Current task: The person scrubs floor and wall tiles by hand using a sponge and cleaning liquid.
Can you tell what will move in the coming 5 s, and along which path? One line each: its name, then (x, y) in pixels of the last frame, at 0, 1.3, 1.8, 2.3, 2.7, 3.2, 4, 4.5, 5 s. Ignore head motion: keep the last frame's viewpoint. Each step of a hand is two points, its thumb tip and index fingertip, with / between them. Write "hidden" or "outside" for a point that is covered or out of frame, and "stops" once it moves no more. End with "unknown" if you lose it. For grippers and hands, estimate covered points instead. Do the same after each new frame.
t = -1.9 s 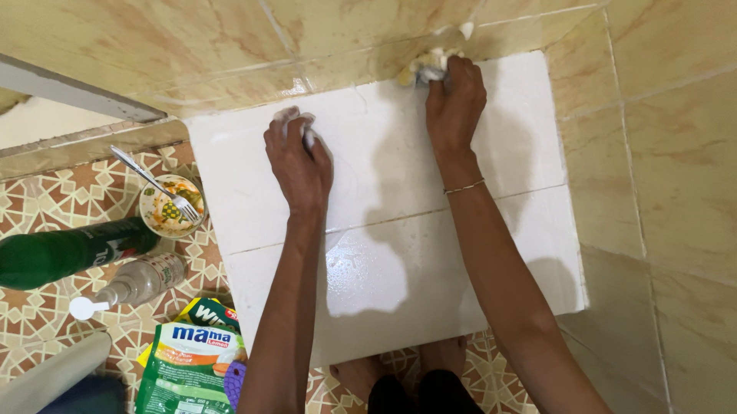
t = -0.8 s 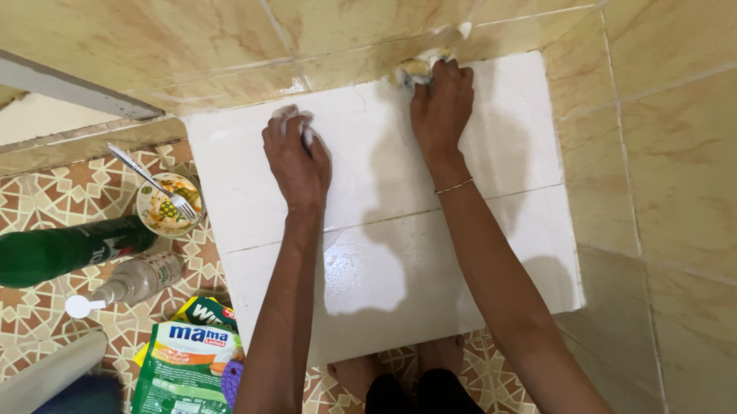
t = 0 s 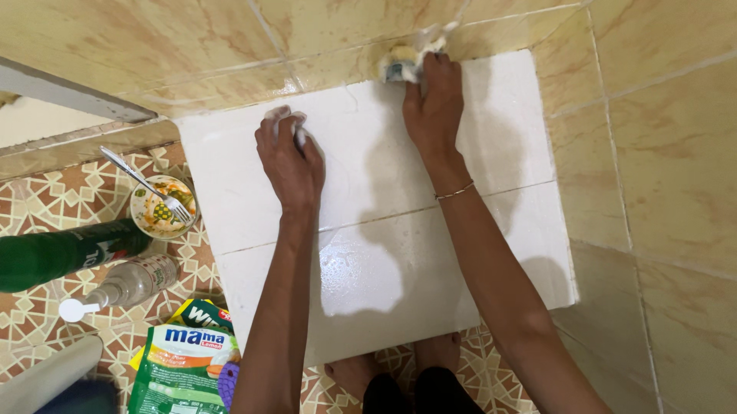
soapy yellow and green sponge: (412, 62) (389, 68) (371, 65) (350, 74) (355, 81) (375, 97) (365, 100) (360, 113) (354, 109)
left hand: (300, 138)/(302, 119) (299, 135)/(300, 119) (297, 137)/(297, 120) (297, 139)/(296, 121) (296, 137)/(296, 123) (297, 139)/(297, 122) (296, 139)/(296, 123) (266, 184)/(265, 164) (259, 192)/(258, 176)
right hand: (414, 81)/(425, 54) (394, 82)/(403, 60) (379, 84)/(386, 63) (353, 91)/(362, 84) (357, 99)/(364, 85) (377, 114)/(388, 90) (367, 140)/(343, 107) (366, 141)/(362, 136) (355, 138)/(348, 129)

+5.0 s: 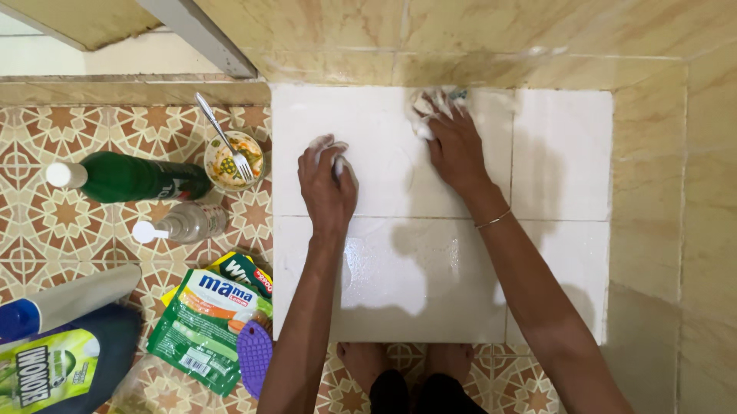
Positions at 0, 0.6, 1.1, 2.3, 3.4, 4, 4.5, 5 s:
soapy yellow and green sponge: (440, 110) (447, 112) (418, 111) (370, 109) (407, 107) (450, 105) (495, 110) (504, 112)
left hand: (338, 163)/(342, 148) (338, 165)/(343, 150) (337, 165)/(342, 151) (313, 187)/(320, 171) stops
right hand: (433, 137)/(429, 127) (443, 142)/(442, 123) (416, 139)/(409, 125) (379, 132)/(360, 117) (413, 130)/(397, 120) (449, 135)/(441, 124) (484, 138)/(484, 118) (487, 131)/(502, 114)

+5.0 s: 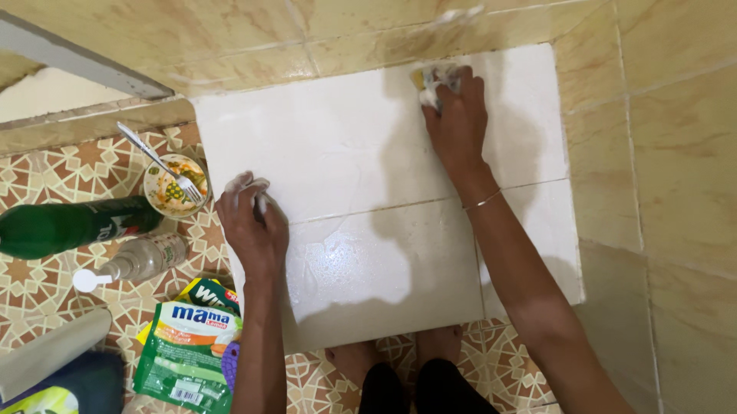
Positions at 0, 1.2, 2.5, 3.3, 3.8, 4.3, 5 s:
soapy yellow and green sponge: (439, 85) (435, 86) (432, 94) (425, 93) (407, 91) (421, 122) (416, 111)
right hand: (426, 108)/(438, 88) (434, 112)/(427, 84) (428, 130)/(421, 97) (425, 130)/(411, 91) (425, 119)/(406, 102) (424, 171)/(418, 144) (428, 153)/(417, 124)

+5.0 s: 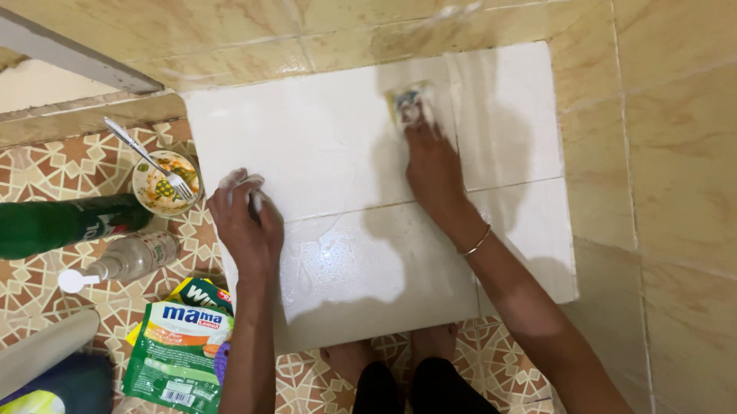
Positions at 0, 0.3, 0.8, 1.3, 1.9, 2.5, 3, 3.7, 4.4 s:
soapy yellow and green sponge: (411, 108) (423, 81) (411, 133) (419, 94) (405, 143) (436, 108) (434, 100) (437, 164) (426, 166)
right hand: (423, 150)/(412, 121) (437, 114)/(424, 88) (411, 172)/(412, 152) (422, 130)/(407, 96) (404, 177)/(403, 154) (432, 147)/(432, 117) (435, 138)/(433, 107) (436, 199)/(434, 165) (428, 201)/(424, 181)

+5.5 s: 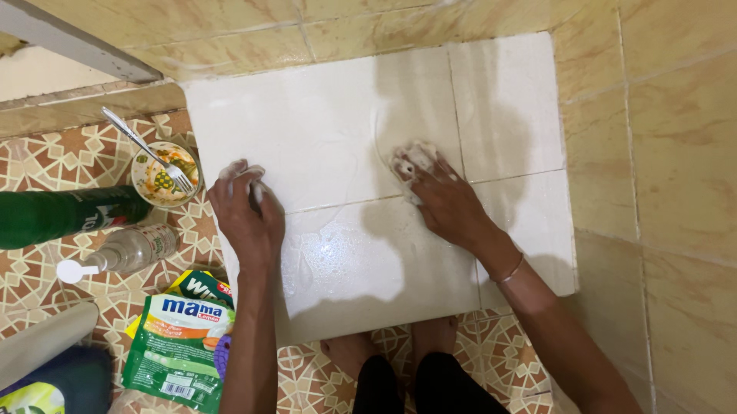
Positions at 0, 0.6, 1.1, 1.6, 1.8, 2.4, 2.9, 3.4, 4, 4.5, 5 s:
soapy yellow and green sponge: (417, 167) (413, 163) (369, 145) (401, 181) (397, 170) (351, 180) (330, 167) (346, 180) (326, 119) (347, 157) (305, 190)
left hand: (256, 190)/(259, 173) (255, 190)/(258, 173) (255, 190)/(258, 172) (255, 191)/(257, 173) (255, 190)/(257, 174) (258, 194)/(255, 174) (257, 193)/(255, 175) (258, 195)/(255, 176) (258, 193)/(255, 177) (257, 196)/(254, 178) (245, 215)/(244, 197)
right hand: (417, 195)/(404, 175) (413, 184)/(398, 172) (347, 183)/(342, 144) (392, 216)/(382, 177) (389, 208)/(379, 170) (352, 225)/(344, 185) (326, 207)/(315, 174) (341, 213)/(329, 184) (308, 153)/(307, 118) (352, 192)/(332, 157) (306, 218)/(283, 189)

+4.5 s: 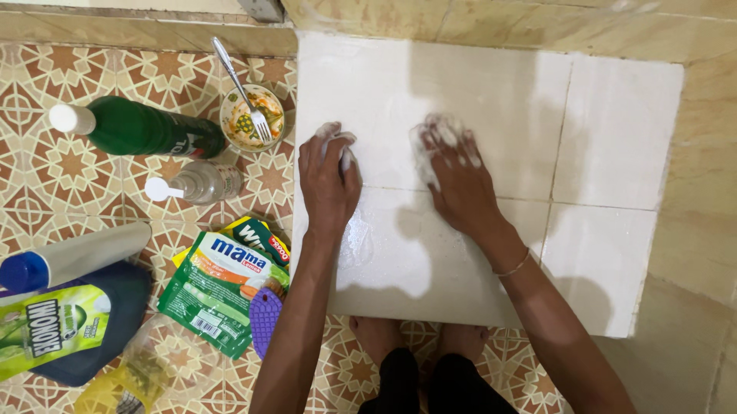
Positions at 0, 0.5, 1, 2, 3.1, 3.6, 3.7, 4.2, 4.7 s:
soapy yellow and green sponge: (440, 144) (391, 164) (394, 110) (350, 152) (325, 131) (359, 82) (374, 94) (401, 172) (490, 172)
left hand: (345, 157)/(350, 138) (328, 173)/(335, 154) (318, 200)/(320, 182) (296, 201)/(296, 185) (288, 201)/(287, 188) (290, 203)/(291, 188) (290, 202)/(291, 188) (298, 202)/(298, 186) (309, 196)/(312, 180)
right hand: (433, 180)/(425, 139) (383, 193)/(372, 158) (377, 136)/(371, 94) (371, 190)/(346, 160) (344, 161)/(316, 137) (372, 126)/(360, 94) (385, 135)/(366, 93) (419, 216)/(407, 191) (490, 215)/(485, 171)

